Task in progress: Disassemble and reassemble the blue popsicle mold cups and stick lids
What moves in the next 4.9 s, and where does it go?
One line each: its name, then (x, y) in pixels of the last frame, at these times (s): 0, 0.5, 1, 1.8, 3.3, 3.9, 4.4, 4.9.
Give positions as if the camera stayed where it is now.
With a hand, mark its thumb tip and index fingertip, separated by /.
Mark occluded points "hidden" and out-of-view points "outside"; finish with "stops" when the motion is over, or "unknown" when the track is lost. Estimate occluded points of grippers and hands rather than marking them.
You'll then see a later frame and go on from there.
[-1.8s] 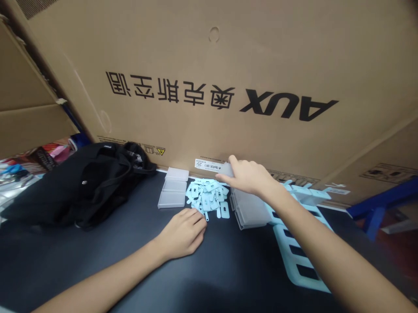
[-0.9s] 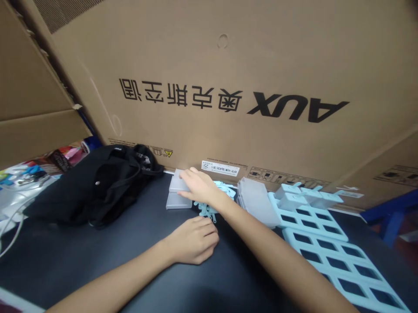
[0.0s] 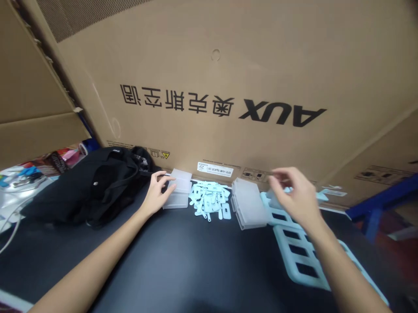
translucent mold cup: (282, 201) (282, 201) (282, 204) (285, 204) (238, 251) (234, 248) (229, 259) (233, 255)
blue slotted mold lid: (286, 197) (286, 197) (286, 198) (289, 198) (236, 231) (223, 223) (209, 199) hidden
blue popsicle stick: (296, 194) (296, 194) (297, 195) (299, 196) (220, 174) hidden hidden hidden
left hand: (175, 185)/(175, 180) (175, 187)/(174, 183) (174, 185)/(173, 181) (171, 183)/(171, 180) (215, 179)/(214, 183) (225, 234)/(231, 221) (208, 202)/(207, 206) (221, 227)/(223, 210)
right hand: (272, 179)/(272, 175) (278, 205)/(288, 207) (273, 203)/(285, 206) (278, 203)/(287, 206) (232, 266)/(232, 245) (229, 265)/(242, 255) (230, 282)/(242, 264) (231, 277)/(246, 261)

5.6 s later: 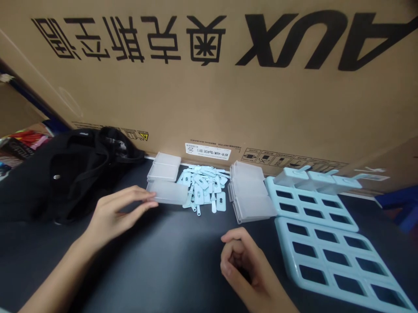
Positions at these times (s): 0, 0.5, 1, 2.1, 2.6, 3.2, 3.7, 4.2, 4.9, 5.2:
translucent mold cup: (168, 193) (162, 189) (160, 186) (158, 190) stops
translucent mold cup: (338, 187) (338, 187) (338, 187) (338, 187) (340, 188) (394, 190) (245, 280) (233, 283) (233, 272) (231, 267)
blue slotted mold lid: (346, 182) (346, 182) (346, 182) (346, 182) (345, 181) outside (236, 259) (222, 267) (219, 266) (216, 256)
blue popsicle stick: (359, 177) (359, 177) (359, 177) (359, 177) (358, 175) outside (226, 249) (188, 173) hidden hidden
left hand: (154, 205)/(155, 199) (150, 201)/(150, 193) (149, 201)/(147, 187) (152, 214)/(157, 212) (164, 223)/(166, 227) (174, 235)/(179, 236) (232, 265)/(234, 246) (195, 175)/(191, 176) (224, 309)/(233, 257) (211, 286)/(226, 250)
right hand: (224, 255)/(226, 243) (229, 266)/(240, 285) (312, 289)/outside (336, 197)/(362, 194) (320, 188)/(343, 191) (386, 181)/(395, 186) (241, 281)/(232, 263) (229, 289)/(230, 279) (211, 285)/(218, 257) (213, 274)/(222, 255)

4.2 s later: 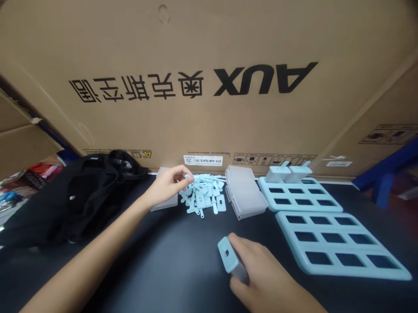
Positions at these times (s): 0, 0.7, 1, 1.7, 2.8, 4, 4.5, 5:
translucent mold cup: (238, 265) (237, 255) (235, 252) (231, 260) (211, 256) hidden hidden hidden
blue slotted mold lid: (227, 254) (223, 249) (220, 243) (216, 197) hidden hidden hidden hidden
translucent mold cup: (297, 175) (297, 175) (297, 175) (297, 175) (297, 175) (297, 177) (300, 174) (272, 168)
blue slotted mold lid: (300, 170) (300, 170) (300, 170) (300, 170) (300, 170) (300, 170) (303, 167) (267, 160)
blue popsicle stick: (306, 163) (306, 163) (306, 163) (306, 163) (306, 163) (304, 164) (309, 160) (261, 150)
left hand: (194, 178)/(191, 180) (231, 277)/(233, 239) (219, 266)/(228, 235) (218, 206)/(212, 205) (194, 267)/(203, 240) (216, 290)/(212, 268) (230, 301)/(211, 293) (211, 268)/(200, 272)
right hand: (236, 273)/(235, 263) (219, 269)/(223, 248) (220, 261)/(226, 246) (219, 273)/(226, 251) (224, 275)/(222, 233) (288, 180)/(307, 169) (287, 174)/(303, 174) (265, 171)/(267, 167)

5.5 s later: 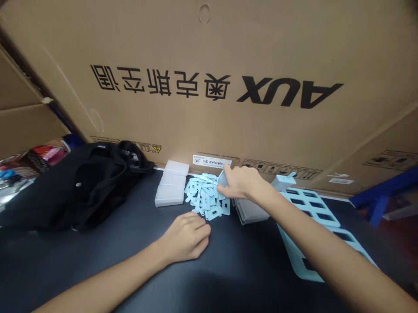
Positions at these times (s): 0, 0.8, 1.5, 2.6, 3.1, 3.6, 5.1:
translucent mold cup: (227, 181) (187, 180) (173, 177) (172, 178) (172, 178) (172, 178) hidden
translucent mold cup: (281, 185) (281, 185) (281, 185) (281, 185) (273, 170) (224, 170) hidden
blue slotted mold lid: (286, 179) (286, 179) (286, 179) (285, 179) (265, 164) (210, 177) hidden
blue popsicle stick: (292, 175) (292, 175) (292, 175) (289, 173) (258, 156) hidden hidden
left hand: (207, 233)/(202, 239) (156, 168)/(155, 169) (161, 171)/(160, 172) (214, 260)/(192, 269) (215, 256)/(194, 258) (208, 249)/(194, 263) (189, 208)/(193, 183)
right hand: (220, 183)/(228, 171) (186, 188)/(186, 177) (175, 176)/(178, 170) (272, 185)/(283, 186) (265, 178)/(270, 169) (216, 176)/(228, 164) (241, 216)/(251, 181)

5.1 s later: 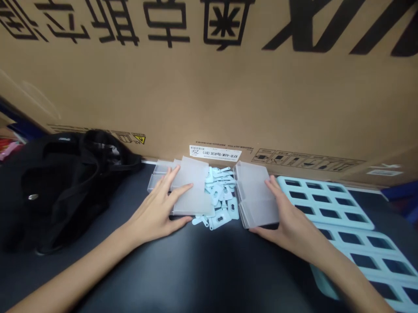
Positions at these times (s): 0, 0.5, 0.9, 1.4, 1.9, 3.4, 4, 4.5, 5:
translucent mold cup: (193, 203) (211, 232) (207, 279) (226, 259) hidden (225, 280) stops
translucent mold cup: (190, 183) (198, 189) (186, 190) stops
translucent mold cup: hidden (193, 212) (186, 214) stops
translucent mold cup: (252, 172) (240, 173) stops
translucent mold cup: (256, 190) (236, 188) (228, 192) (222, 191) (219, 186) stops
translucent mold cup: (261, 213) (245, 212) (239, 216) (235, 219) (252, 231) (278, 247) (318, 227) (293, 257) (269, 303)
blue slotted mold lid: hidden hidden hidden hidden hidden (232, 224) outside (254, 292) (252, 295)
left hand: (186, 215)/(190, 185) (193, 227)/(207, 202) (184, 249)/(205, 248) (216, 285)/(233, 264) (227, 264)/(237, 238) (230, 235)/(226, 231) outside (247, 308)/(240, 292) (240, 298)/(235, 282)
right hand: (253, 222)/(267, 179) (242, 221)/(244, 186) (240, 222)/(235, 190) (237, 220)/(231, 189) (262, 225)/(246, 203) (265, 243)/(262, 232) (295, 231)/(292, 216) (302, 269)/(299, 246) outside/(275, 289)

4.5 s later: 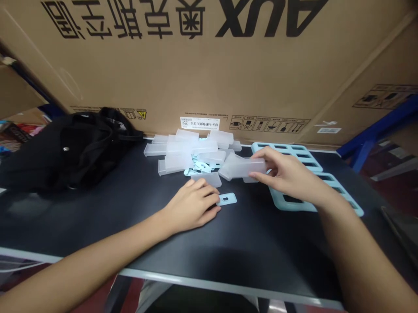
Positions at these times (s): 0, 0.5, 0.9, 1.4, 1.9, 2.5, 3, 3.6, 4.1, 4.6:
translucent mold cup: (249, 169) (229, 188) (225, 192) (223, 186) (216, 210) (228, 208) (231, 214) (229, 214) (227, 212) (226, 207)
blue slotted mold lid: (226, 199) (224, 200) (223, 201) (210, 195) (218, 202) (230, 200) (234, 208) (232, 207) (230, 203) (229, 198)
blue popsicle stick: hidden hidden hidden hidden hidden hidden hidden hidden (198, 161) (235, 182)
left hand: (220, 206)/(217, 203) (216, 203)/(213, 194) (216, 203)/(211, 194) (212, 197)/(208, 187) (217, 212)/(217, 203) (220, 216)/(230, 201) (221, 221)/(232, 208) (219, 221)/(232, 208) (219, 220)/(230, 201) (218, 217)/(217, 194)
right hand: (252, 172)/(253, 162) (241, 190)/(233, 180) (236, 191)/(232, 189) (236, 190)/(229, 176) (244, 168)/(238, 167) (224, 172)/(216, 168) (205, 170)/(205, 171) (200, 164)/(199, 162) (203, 162)/(203, 161) (236, 184)/(240, 182)

